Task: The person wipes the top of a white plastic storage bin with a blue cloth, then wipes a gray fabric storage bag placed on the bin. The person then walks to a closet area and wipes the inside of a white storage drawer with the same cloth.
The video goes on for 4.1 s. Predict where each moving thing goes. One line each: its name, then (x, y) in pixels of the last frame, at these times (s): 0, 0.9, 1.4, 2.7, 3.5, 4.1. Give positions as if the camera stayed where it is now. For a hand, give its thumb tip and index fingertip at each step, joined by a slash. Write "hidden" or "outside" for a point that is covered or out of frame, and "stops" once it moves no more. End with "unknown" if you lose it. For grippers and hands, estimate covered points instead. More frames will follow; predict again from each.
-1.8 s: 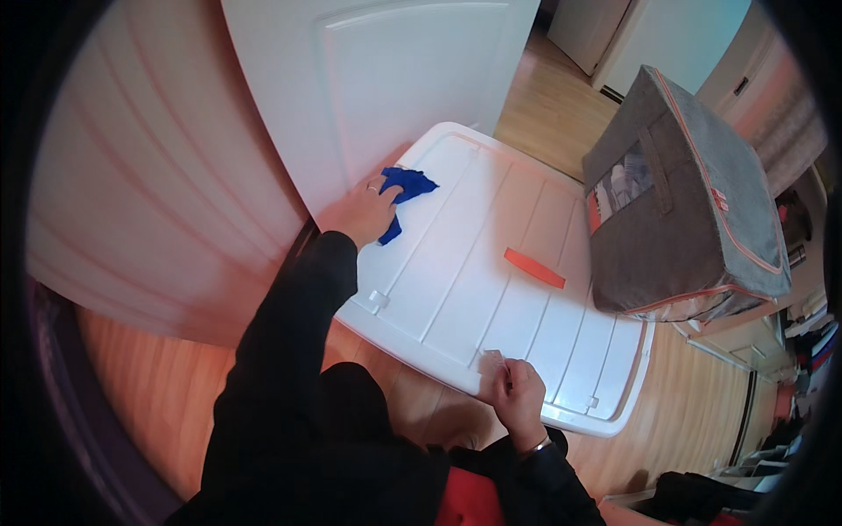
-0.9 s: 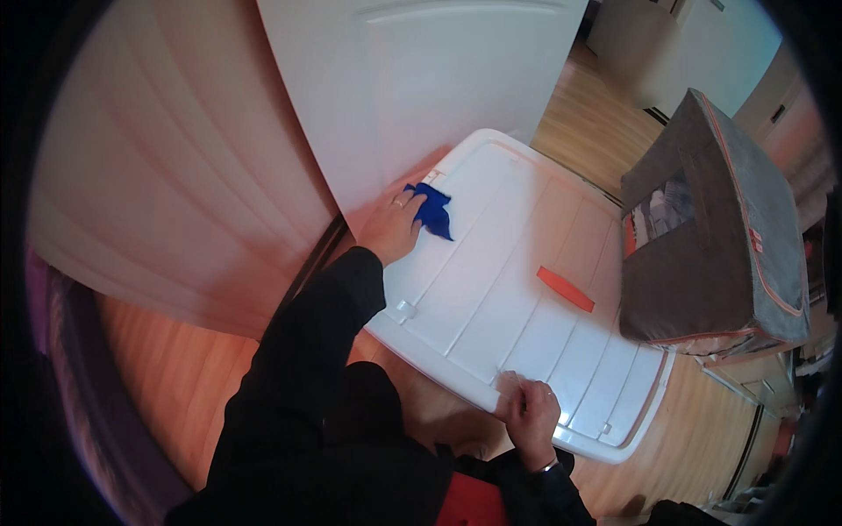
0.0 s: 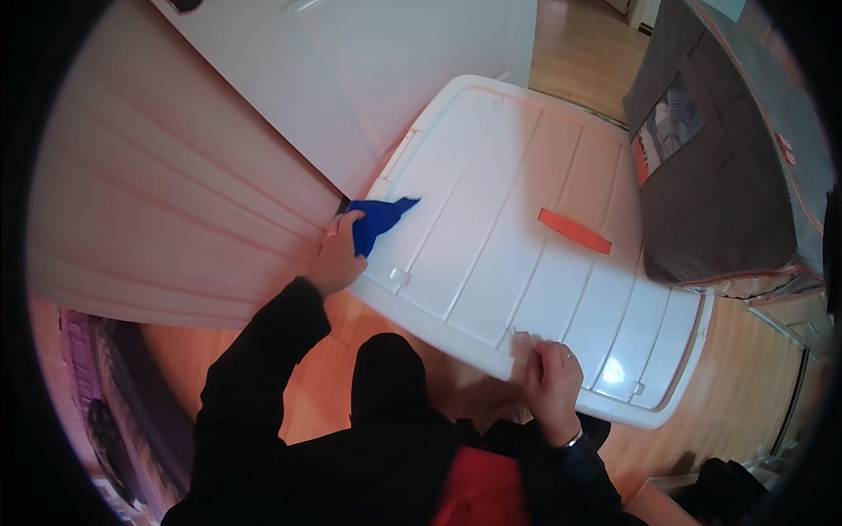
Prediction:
blue cloth: (375, 220) (383, 190) (379, 205) (475, 364) (486, 95) (519, 115)
small white paper tag: (525, 341) (520, 339) (519, 342) (553, 326) (546, 284) (544, 285)
left hand: (359, 255)/(358, 214) (378, 214)/(374, 167) (366, 241)/(360, 190) (454, 361)/(479, 347) (479, 101)/(482, 83) (519, 121)/(522, 108)
right hand: (532, 353)/(534, 344) (531, 353)/(533, 342) (530, 356)/(534, 344) (553, 331)/(553, 332) (555, 299)/(558, 288) (554, 301)/(556, 288)

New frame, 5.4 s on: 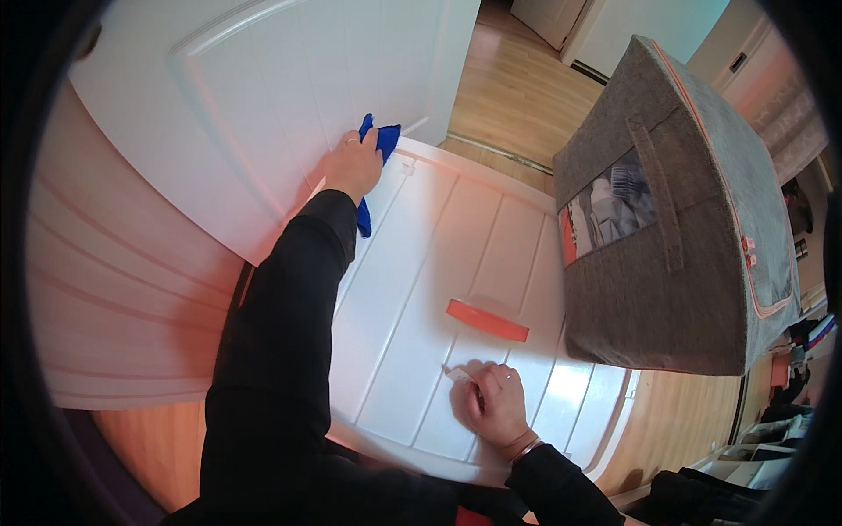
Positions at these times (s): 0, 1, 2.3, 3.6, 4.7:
blue cloth: (378, 149) (256, 381) (171, 310) (447, 231) (446, 200)
small white paper tag: (458, 373) (466, 361) (472, 357) (458, 370) (460, 372)
left hand: (377, 151)/(366, 137) (242, 348)/(250, 341) (142, 280)/(149, 275) (466, 255)/(482, 239) (473, 211)/(471, 184)
right hand: (471, 389)/(473, 378) (476, 373)/(476, 362) (481, 366)/(480, 356) (467, 379)/(472, 375) (469, 384)/(472, 374)

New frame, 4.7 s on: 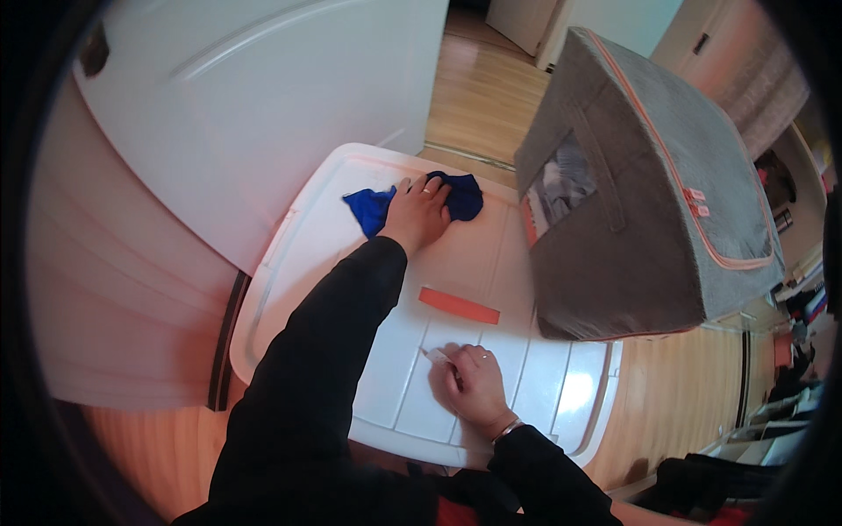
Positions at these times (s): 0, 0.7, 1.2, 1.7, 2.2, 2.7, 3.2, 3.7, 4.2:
blue cloth: (418, 201) (304, 271) (346, 173) (335, 186) (275, 308) (207, 380) (219, 316) (301, 262) (272, 311)
small white paper tag: (437, 356) (440, 353) (439, 355) (441, 355) (445, 348) stops
left hand: (443, 209)/(441, 185) (290, 294)/(289, 272) (338, 184)/(342, 166) (327, 196)/(327, 178) (266, 333)/(259, 324) (213, 388)/(212, 382) (202, 308)/(212, 303) (283, 276)/(267, 243) (255, 347)/(237, 290)
right hand: (447, 368)/(449, 358) (451, 367)/(453, 357) (451, 370)/(452, 360) (453, 367)/(454, 358) (457, 361)/(455, 348) (461, 355)/(460, 344) (463, 353)/(461, 344) (459, 355)/(459, 346) (457, 359)/(456, 348)

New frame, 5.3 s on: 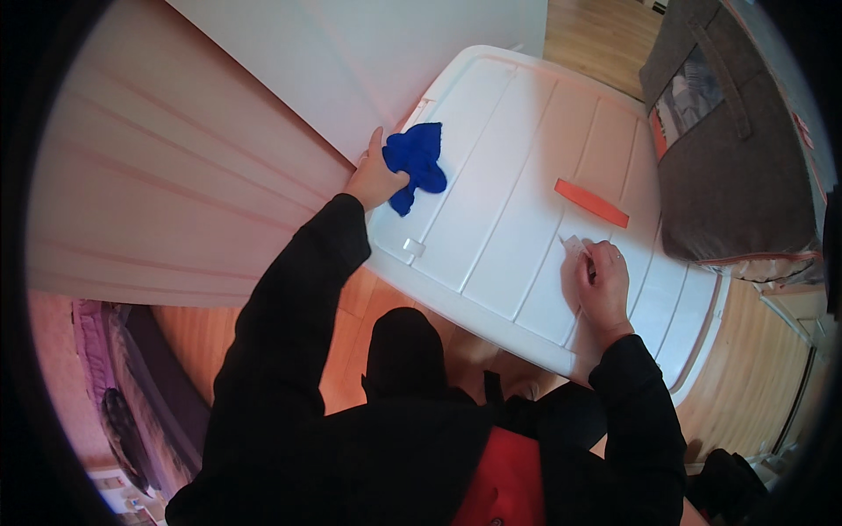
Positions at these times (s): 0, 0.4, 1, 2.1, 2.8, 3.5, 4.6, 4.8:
blue cloth: (414, 163) (394, 202) (441, 270) (416, 249) (534, 332) (493, 319) (685, 411) (713, 436)
small white paper tag: (574, 246) (575, 243) (576, 239) (578, 241) (561, 271) (543, 213) stops
left hand: (402, 177)/(376, 132) (382, 230)/(355, 203) (485, 301)/(479, 292) (450, 280)/(441, 279) (435, 238)/(441, 222) (400, 218)/(395, 198) (389, 215)/(390, 198) (390, 215)/(389, 197)
right hand: (583, 259)/(584, 247) (584, 254)/(586, 245) (584, 251)/(585, 243) (587, 250)/(587, 243) (584, 277)/(589, 261) (486, 338)/(508, 300) (694, 413)/(697, 406) (744, 440)/(743, 435)

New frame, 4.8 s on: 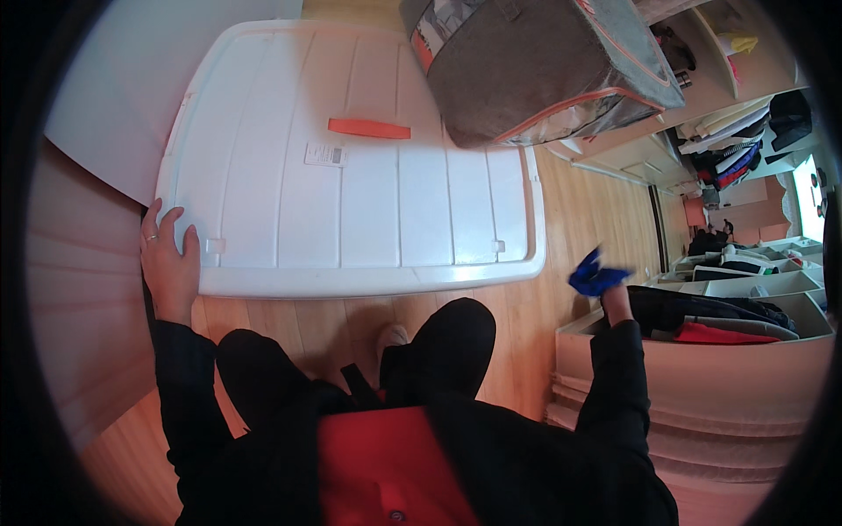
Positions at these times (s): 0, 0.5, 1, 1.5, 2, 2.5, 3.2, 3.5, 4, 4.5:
blue cloth: (595, 276) (585, 239) (262, 259) (524, 237) (194, 260) (170, 281) (178, 150) (169, 254) (213, 185) (204, 199)
left hand: (184, 230)/(176, 212) (187, 229)/(179, 211) (177, 226)/(178, 211) (156, 229)/(164, 213) (147, 287)/(171, 248) (146, 301)/(163, 260) (151, 322)/(173, 289) (145, 305)/(168, 272) (166, 220)/(175, 204) (165, 212)/(169, 213)
right hand: (628, 264)/(624, 262) (632, 204)/(616, 205) (260, 301)/(239, 281) (527, 231)/(527, 227) (222, 282)/(207, 270) (201, 296)/(183, 286) (199, 145)/(203, 121) (184, 263)/(170, 250) (253, 156)/(253, 157) (200, 234)/(190, 226)

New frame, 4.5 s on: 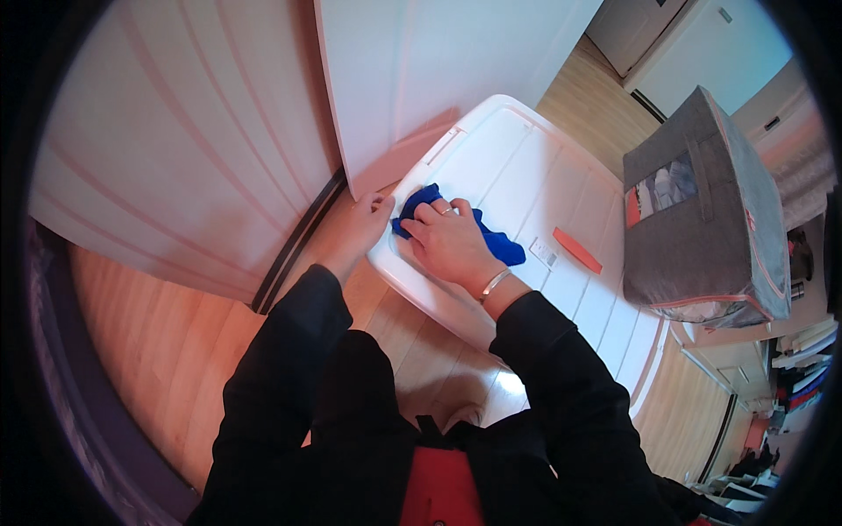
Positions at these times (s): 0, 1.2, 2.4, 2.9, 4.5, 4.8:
blue cloth: (455, 224) (477, 221) (460, 253) stops
small white paper tag: (543, 252) (543, 252) (558, 253) (546, 268) (437, 202) (420, 216)
left hand: (387, 199)/(384, 201) (380, 191)/(375, 201) (417, 216)/(412, 188) (430, 254)/(435, 222) (393, 198)/(388, 191) (393, 196)/(388, 192)
right hand: (417, 241)/(409, 228) (421, 226)/(414, 219) (550, 264)/(560, 258) (536, 278)/(554, 268) (438, 193)/(444, 198) (422, 204)/(429, 211)

